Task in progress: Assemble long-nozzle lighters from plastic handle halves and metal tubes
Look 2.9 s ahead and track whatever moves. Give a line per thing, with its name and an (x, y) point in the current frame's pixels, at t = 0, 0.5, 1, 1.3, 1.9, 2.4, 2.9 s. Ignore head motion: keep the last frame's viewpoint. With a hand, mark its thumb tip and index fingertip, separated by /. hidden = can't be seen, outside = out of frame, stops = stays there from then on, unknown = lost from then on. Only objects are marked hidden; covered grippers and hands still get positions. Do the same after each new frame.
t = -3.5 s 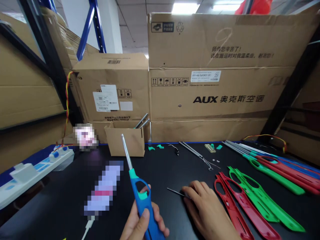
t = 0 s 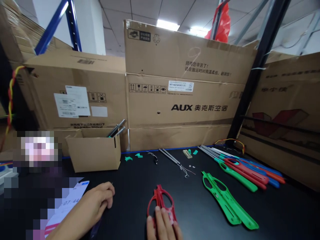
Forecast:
blue-handled screwdriver: (100, 219) (103, 215) (110, 201) (109, 202) (107, 204) stops
red handle half: hidden hidden (138, 206) (138, 209) (137, 217) (133, 227) (129, 238)
red handle half: hidden hidden (149, 203) (149, 204) (148, 209) (155, 223) outside
small green plastic trigger: (129, 159) (129, 159) (129, 159) (134, 170) (158, 222) (148, 221) (138, 220)
left hand: (105, 201)/(109, 211) (111, 202)/(115, 211) (111, 204)/(120, 209) (123, 214)/(125, 218) (132, 239)/(136, 235) unknown

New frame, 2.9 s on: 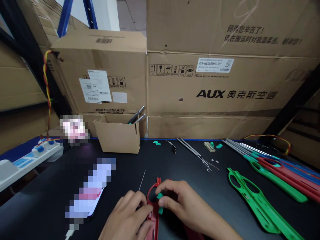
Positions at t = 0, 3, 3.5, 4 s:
red handle half: (153, 215) (146, 221) (146, 222) (151, 216)
small green plastic trigger: (161, 202) (153, 208) stops
right hand: (161, 202)/(156, 202) (160, 198)/(163, 209) (161, 203)/(163, 209) (168, 194)/(162, 200)

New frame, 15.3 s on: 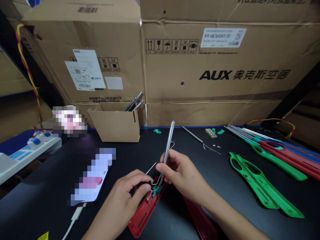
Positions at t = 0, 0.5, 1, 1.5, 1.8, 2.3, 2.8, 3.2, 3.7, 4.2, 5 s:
metal nozzle tube with wires: (167, 147) (166, 147) (166, 147) (166, 146) (166, 145) (168, 143) (167, 147) (165, 143) (164, 144) (160, 143) (160, 144)
left hand: (149, 184)/(156, 190) (147, 185)/(153, 187) (148, 190)/(153, 193) (148, 190)/(153, 194) (146, 191)/(150, 193) (147, 193)/(149, 186) (147, 196)/(148, 185) (146, 195)/(148, 185) (145, 192)/(146, 185) (146, 191)/(150, 184) (148, 194)/(153, 190)
right hand: (157, 165)/(161, 167) (155, 165)/(160, 168) (157, 166)/(160, 169) (158, 165)/(161, 168) (157, 167)/(162, 169) (155, 166)/(161, 167) (156, 186)/(162, 162) (151, 177)/(159, 163) (152, 177)/(158, 160) (152, 175)/(155, 159) (153, 176)/(155, 162)

